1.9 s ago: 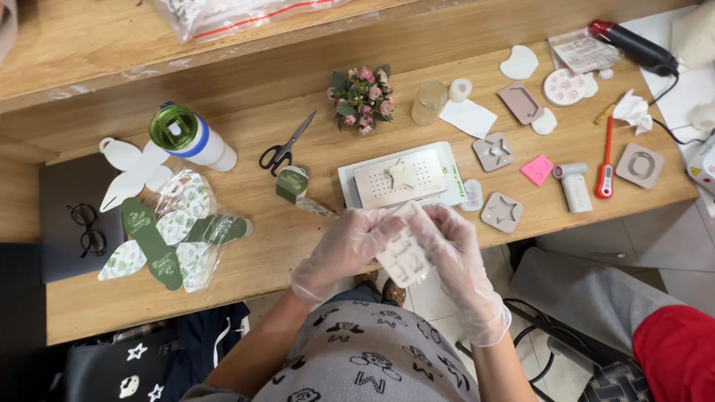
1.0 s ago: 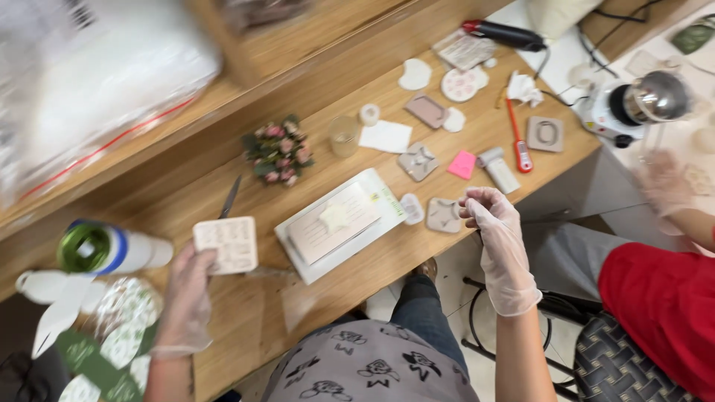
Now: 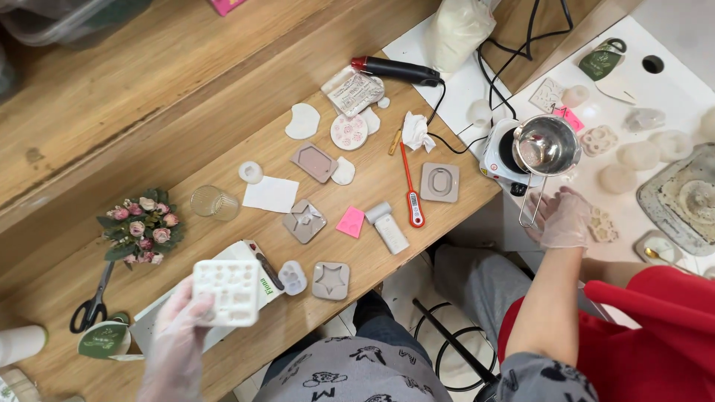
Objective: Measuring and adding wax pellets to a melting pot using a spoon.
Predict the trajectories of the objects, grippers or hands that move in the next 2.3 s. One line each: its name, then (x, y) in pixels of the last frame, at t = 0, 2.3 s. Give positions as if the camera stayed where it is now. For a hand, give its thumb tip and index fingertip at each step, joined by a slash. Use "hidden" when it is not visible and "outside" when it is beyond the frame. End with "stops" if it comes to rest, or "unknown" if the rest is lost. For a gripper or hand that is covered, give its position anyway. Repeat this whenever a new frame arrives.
white square multi-cavity silicone mold: (226, 293) (335, 191)
white electric hot plate: (508, 159) (504, 138)
grey square mold with oval cavity: (439, 182) (466, 159)
left hand: (209, 304)/(211, 271) (459, 176)/(468, 160)
right hand: (563, 191)/(547, 189) (525, 185)/(526, 178)

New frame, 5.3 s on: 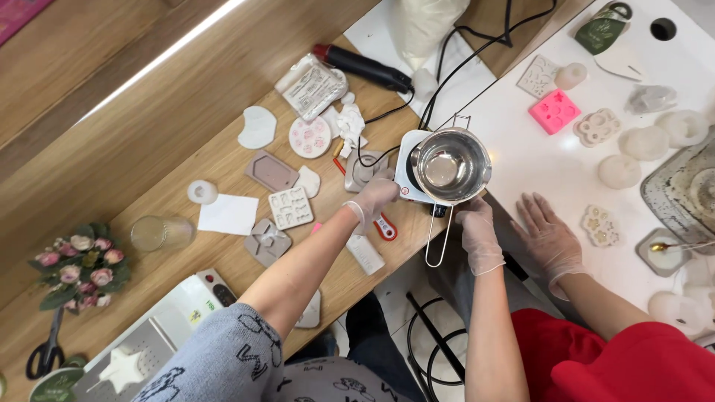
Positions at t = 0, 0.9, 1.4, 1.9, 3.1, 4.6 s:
white electric hot plate: (422, 170) (402, 177) stops
steel melting pot with wire handle: (452, 165) (426, 154) stops
zip bag of white wax pellets: (428, 26) (428, 26) (428, 26) outside (346, 32) (95, 365)
light grey handheld fan: (364, 252) (364, 252) (364, 252) (364, 252) (364, 252) (64, 318)
left hand: (398, 199)/(399, 171) (338, 239)/(340, 214) (336, 199)/(341, 181) outside outside outside
right hand: (453, 221)/(455, 192) (401, 217)/(395, 206) (416, 222)/(417, 221) (505, 231)/(491, 215) (437, 243)/(430, 235) (107, 364)/(79, 289)

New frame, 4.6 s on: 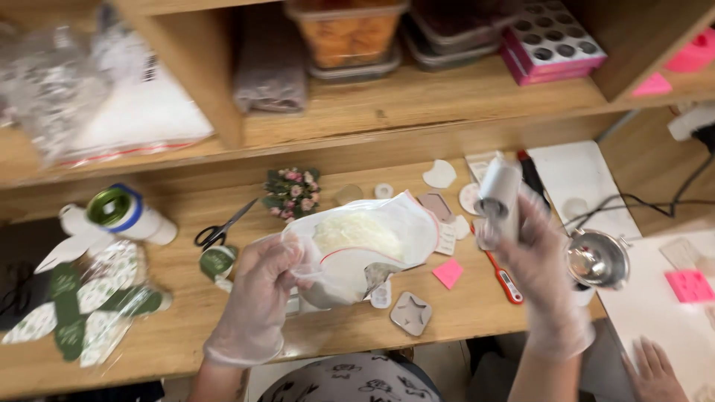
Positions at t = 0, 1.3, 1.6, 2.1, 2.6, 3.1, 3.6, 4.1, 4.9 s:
white square multi-cavity silicone mold: (444, 238) (444, 238) (444, 238) (444, 238) (425, 217) (417, 213) stops
zip bag of white wax pellets: (360, 248) (7, 368) (117, 341) (327, 316) (306, 294) (368, 249) (421, 243) (466, 237) (460, 242)
red digital thermometer: (507, 283) (507, 283) (507, 283) (507, 283) (507, 283) (491, 265) (449, 235) (449, 260) (449, 260)
crumpled white tissue: (498, 191) (498, 191) (498, 191) (498, 191) (498, 191) (498, 191) (498, 191) (498, 191) (444, 164)
left hand: (289, 253)/(291, 244) outside (54, 375)/(60, 378) (232, 317)/(235, 294) (206, 314)/(210, 294) (285, 256)/(283, 237) (363, 253)/(368, 236) (418, 229)/(419, 230) (419, 240)/(420, 243)

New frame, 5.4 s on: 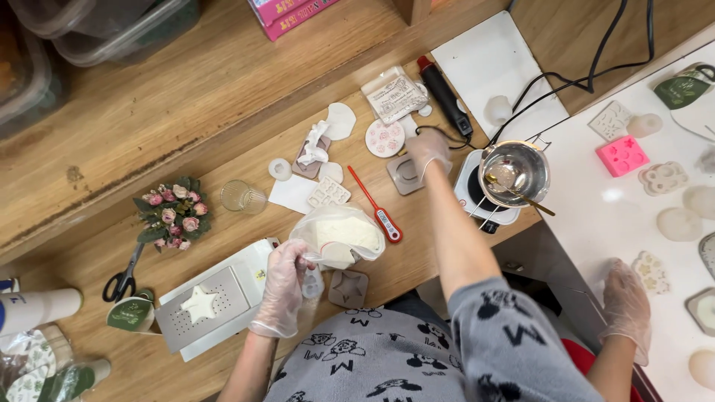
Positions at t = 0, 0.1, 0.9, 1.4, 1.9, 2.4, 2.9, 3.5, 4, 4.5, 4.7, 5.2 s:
zip bag of white wax pellets: (338, 237) (340, 237) (334, 237) (328, 235) (330, 236) (334, 236) (331, 234) (356, 219) (370, 205) (278, 185) (296, 180) (377, 193)
red digital thermometer: (385, 221) (385, 221) (385, 221) (385, 221) (385, 221) (385, 221) (385, 221) (385, 221) (385, 221) (359, 191) (373, 126) (373, 126)
small translucent silicone cup mold: (498, 109) (498, 109) (498, 109) (482, 81) (533, 49) outside outside hidden hidden hidden hidden hidden
left hand: (305, 247)/(306, 249) (305, 248)/(307, 249) (297, 246)/(302, 248) (287, 247)/(293, 251) (291, 239)/(297, 243) (299, 229)/(302, 237) (295, 231)/(300, 239) (324, 197)/(315, 206) (331, 193)/(322, 196) (226, 187)/(223, 198) (251, 182)/(247, 190) (339, 175)/(335, 186)
right hand: (411, 149)/(417, 149) (416, 136)/(425, 138) (403, 129)/(406, 130) (488, 91)/(488, 88) (551, 40)/(551, 13) outside outside (532, 221)/(528, 223) (370, 256)/(382, 245) (357, 212)/(372, 190) (358, 205)/(376, 191) (395, 217)/(406, 198)

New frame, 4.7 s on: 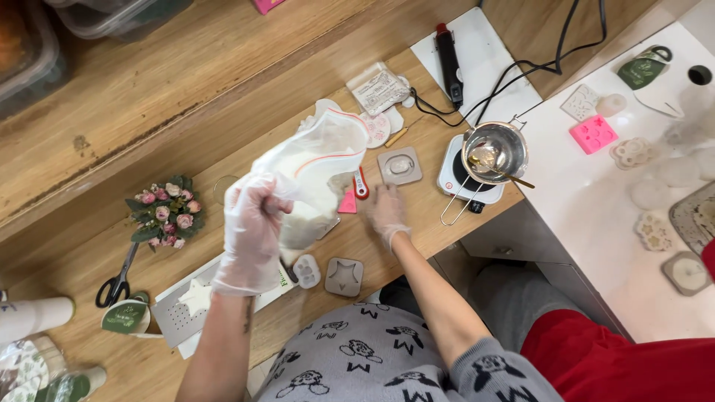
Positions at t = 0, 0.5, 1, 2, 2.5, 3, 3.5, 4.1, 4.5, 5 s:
zip bag of white wax pellets: (313, 176) (390, 184) (397, 185) (414, 167) (420, 170) (433, 162) (438, 160) stops
gold spoon: (502, 173) (502, 173) (502, 173) (502, 173) (517, 167) (512, 150) (511, 137) (462, 145) (479, 137) (534, 121)
left hand: (270, 181)/(267, 188) (353, 169)/(350, 180) (385, 214)/(383, 230) (398, 141)/(395, 146) (405, 139)/(402, 145) (432, 127)/(428, 134) (430, 131)/(428, 137) (435, 133)/(430, 139) (438, 131)/(435, 137) (438, 130)/(435, 136)
right hand: (361, 202)/(376, 188) (400, 209)/(408, 191) (390, 188)/(403, 179) (427, 180)/(429, 184) (551, 180)/(561, 189) (531, 164)/(530, 155) (547, 128)/(542, 125) (484, 139)/(478, 138) (514, 131)/(506, 126) (586, 118)/(577, 114)

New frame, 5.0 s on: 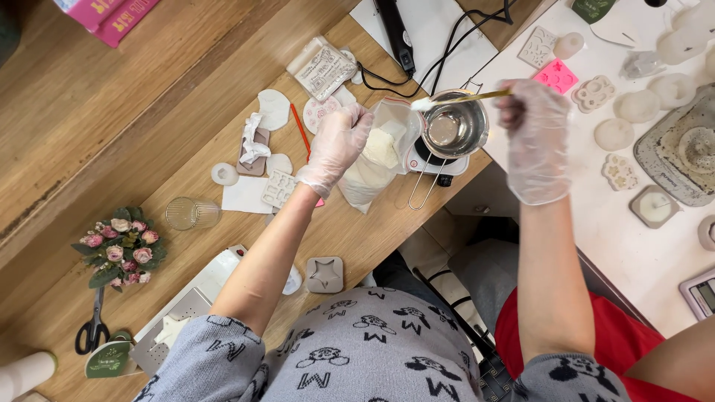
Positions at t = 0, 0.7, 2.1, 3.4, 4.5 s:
gold spoon: (460, 99) (491, 124) (408, 128) (464, 104) (389, 133)
right hand: (515, 87)/(505, 84) (533, 131)/(527, 126) (442, 115)/(433, 112) (515, 93)/(505, 92) (407, 116)/(399, 117)

